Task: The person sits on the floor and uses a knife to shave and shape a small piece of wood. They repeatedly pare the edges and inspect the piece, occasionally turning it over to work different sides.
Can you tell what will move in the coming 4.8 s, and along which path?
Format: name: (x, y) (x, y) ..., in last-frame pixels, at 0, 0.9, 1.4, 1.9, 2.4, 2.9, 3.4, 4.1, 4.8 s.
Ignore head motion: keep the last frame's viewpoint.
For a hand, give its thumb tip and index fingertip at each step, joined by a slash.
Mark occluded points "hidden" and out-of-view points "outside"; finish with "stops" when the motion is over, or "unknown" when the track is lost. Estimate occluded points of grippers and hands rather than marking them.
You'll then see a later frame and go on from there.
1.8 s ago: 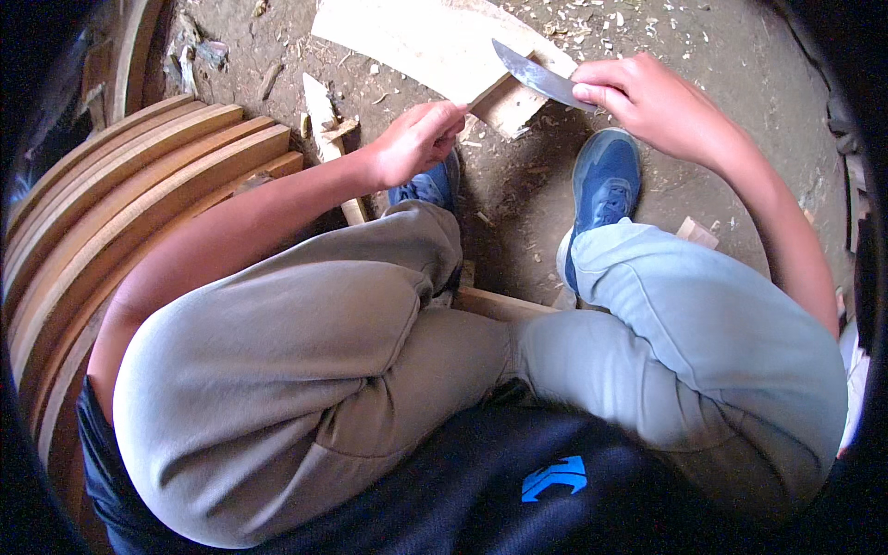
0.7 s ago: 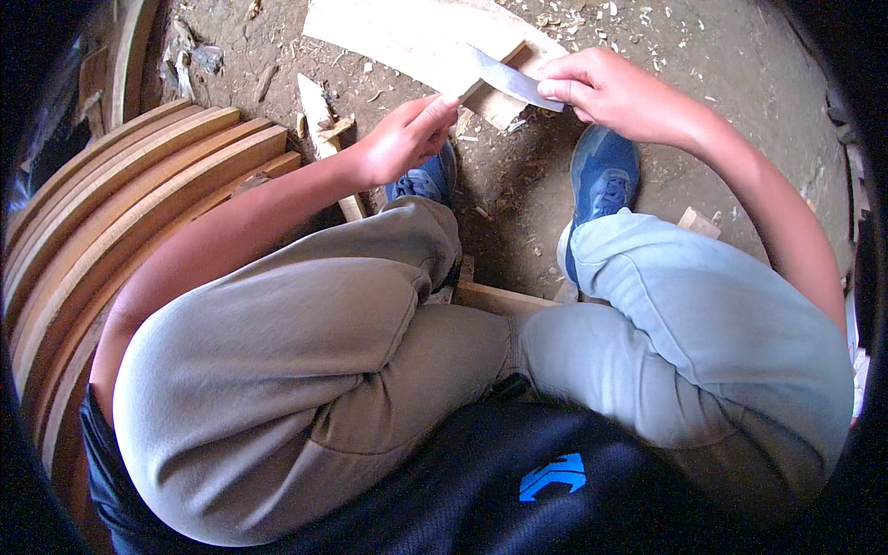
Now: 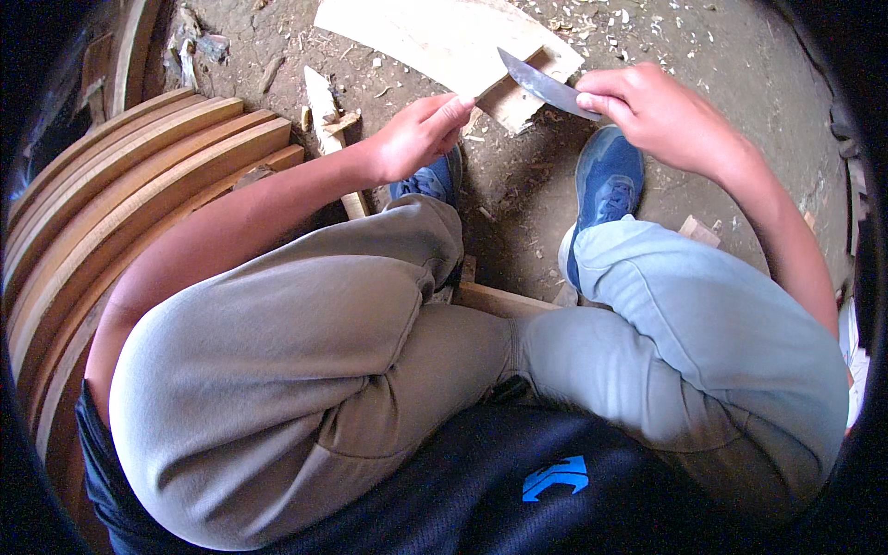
curved-blade knife with wooden handle: (561, 96) (562, 86) (544, 89) (561, 80) (551, 85) (546, 56) (554, 86) (558, 67) (553, 88)
right hand: (594, 101)/(588, 99) (589, 90)/(583, 88) (569, 92)/(564, 87) (584, 83)/(583, 82) (578, 88)/(573, 81) (571, 60)/(569, 56) (583, 92)/(576, 85) (587, 72)/(579, 65) (575, 92)/(570, 87)

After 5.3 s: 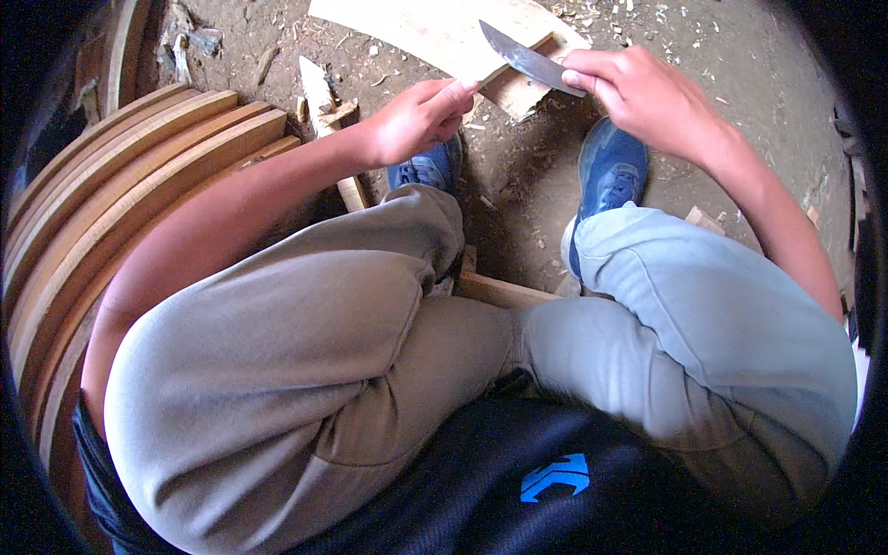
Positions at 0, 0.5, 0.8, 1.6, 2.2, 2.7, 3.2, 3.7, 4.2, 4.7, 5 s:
curved-blade knife with wooden handle: (547, 71) (561, 66) (520, 59) (556, 62) (540, 53) (573, 67) (565, 69) (551, 57) (546, 70) (580, 80) (553, 85)
right hand: (577, 76)/(570, 71) (596, 76)/(592, 75) (554, 62)/(547, 57) (584, 62)/(580, 57) (566, 55)/(567, 57) (602, 73)/(605, 77) (595, 73)/(583, 68) (580, 60)/(571, 59) (578, 75)/(568, 70) (608, 85)/(614, 89) (582, 87)/(580, 81)

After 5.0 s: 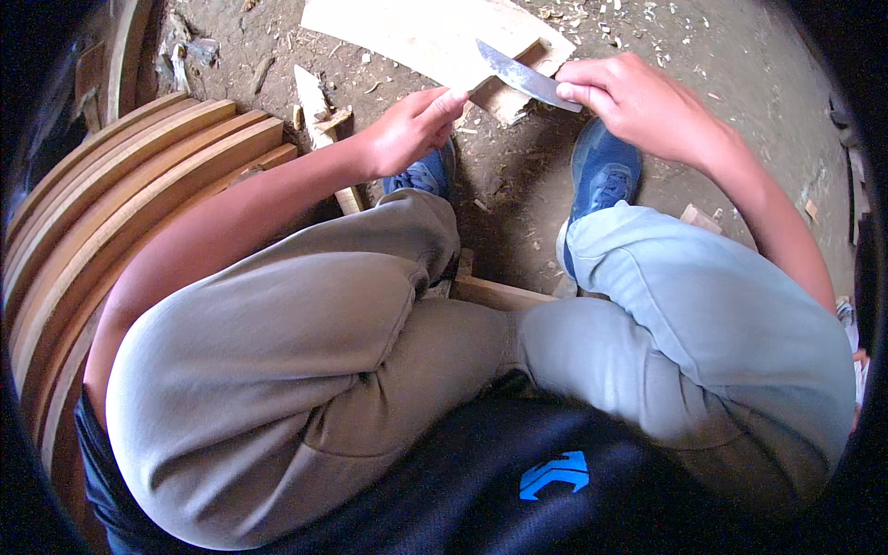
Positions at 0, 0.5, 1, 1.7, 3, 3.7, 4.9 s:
curved-blade knife with wooden handle: (541, 87) (582, 37) (553, 42) (532, 33) (534, 31) (563, 57) (567, 74)
small flat wooden stick: (468, 92) (482, 108) (491, 61) (485, 50) (483, 54) (495, 83) (503, 98)
left hand: (462, 87)/(446, 126) (475, 100)/(476, 140) (481, 47)/(501, 87) (486, 45)/(497, 76) (482, 41)/(502, 65) (488, 69)/(511, 95) (505, 81)/(520, 114)
right hand: (569, 88)/(568, 83) (614, 66)/(589, 31) (623, 89)/(582, 44) (614, 91)/(565, 38) (628, 94)/(560, 43) (650, 116)/(599, 68) (663, 142)/(609, 87)

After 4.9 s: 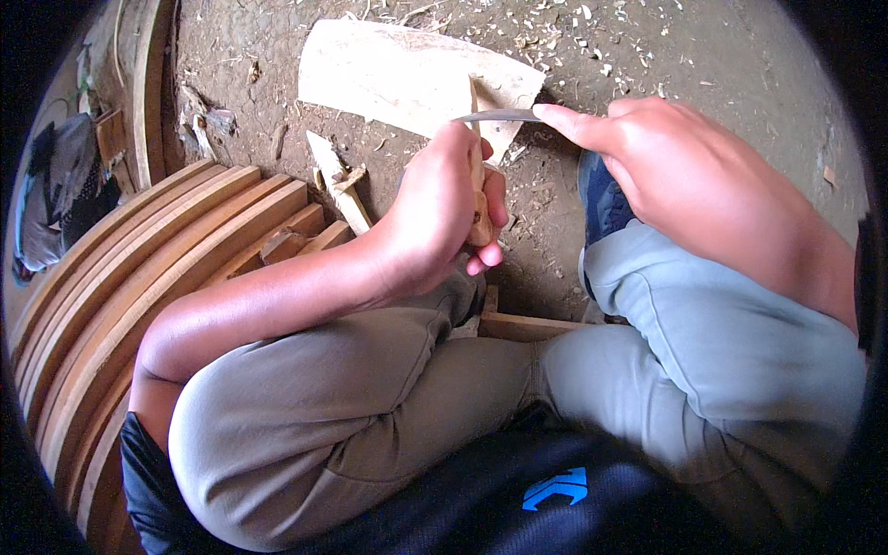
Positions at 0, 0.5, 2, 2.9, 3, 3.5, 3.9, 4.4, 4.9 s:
curved-blade knife with wooden handle: (524, 115) (495, 111) (513, 96) (503, 104) (501, 102) (514, 106) (503, 101) (537, 83) (523, 128)
small flat wooden stick: (476, 150) (460, 149) (486, 134) (483, 137) (480, 136) (487, 136) (489, 132) (483, 138) (453, 154)
left hand: (472, 135)/(497, 160) (449, 142)/(476, 162) (475, 143)/(493, 160) (478, 141)/(496, 161) (481, 133)/(493, 157) (486, 137)/(500, 163) (488, 140)/(504, 181) (477, 140)/(485, 176) (448, 156)/(452, 191)
right hand: (634, 158)/(568, 116) (587, 156)/(530, 115) (600, 139)/(538, 95) (592, 156)/(532, 111) (589, 144)/(525, 103) (632, 146)/(554, 106) (604, 141)/(540, 96) (595, 93)/(583, 85) (552, 126)/(554, 122)

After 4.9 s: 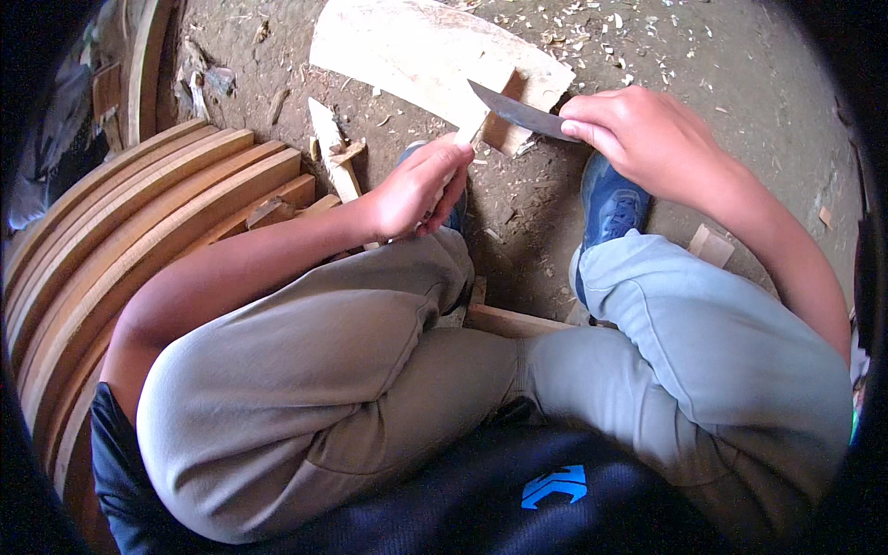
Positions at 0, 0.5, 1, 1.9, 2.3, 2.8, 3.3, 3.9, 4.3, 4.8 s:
curved-blade knife with wooden handle: (544, 123) (535, 126) (514, 119) (534, 124) (519, 121) (540, 76) (565, 97) (560, 91) (565, 65) (612, 38)
small flat wooden stick: (466, 139) (458, 131) (449, 131) (454, 127) (451, 130) (474, 136) (502, 129) (515, 117) (515, 121) (517, 123)
left hand: (461, 140)/(459, 176) (458, 139)/(457, 166) (457, 135)/(458, 159) (453, 130)/(452, 159) (453, 130)/(456, 156) (475, 125)/(483, 163) (500, 108)/(508, 156) (518, 109)/(519, 153) (511, 119)/(516, 158) (511, 102)/(491, 165)
right hand: (576, 127)/(575, 123) (569, 130)/(567, 129) (560, 120)/(562, 122) (566, 124)/(569, 130) (539, 121)/(544, 127) (594, 102)/(562, 69) (634, 140)/(587, 100) (643, 150)/(593, 96) (638, 110)/(591, 68) (602, 50)/(600, 29)

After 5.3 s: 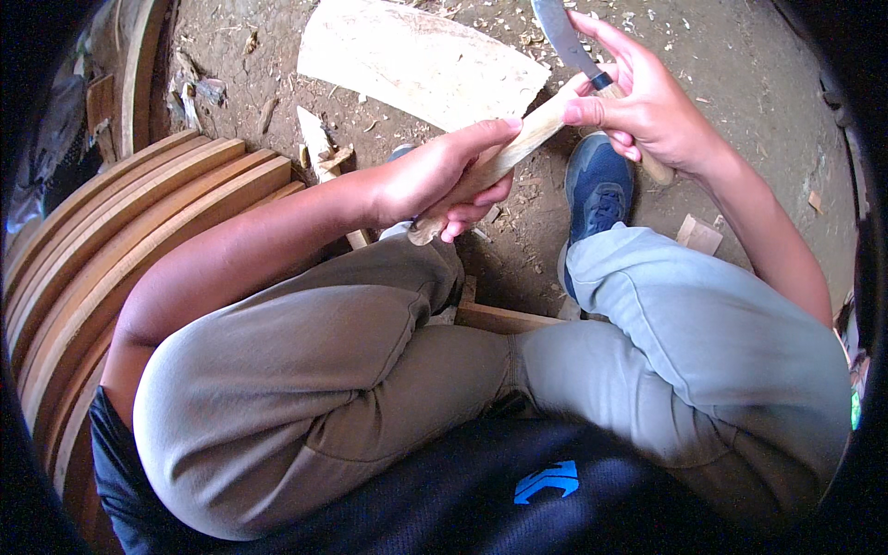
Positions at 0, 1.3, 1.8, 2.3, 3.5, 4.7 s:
curved-blade knife with wooden handle: (583, 62) (571, 39) (509, 85) (509, 87) (503, 86) (520, 105)
small flat wooden stick: (502, 157) (490, 135) (469, 132) (489, 115) (485, 109) (451, 120)
left hand: (522, 122)/(483, 195) (490, 125)/(488, 163) (481, 91)/(484, 130) (484, 105)/(490, 144) (486, 103)/(491, 140) (449, 116)/(452, 152)
right hand: (571, 105)/(563, 27) (596, 68)/(564, 20) (572, 111)/(528, 84) (578, 120)/(533, 97) (582, 132)/(526, 90) (544, 107)/(532, 100)

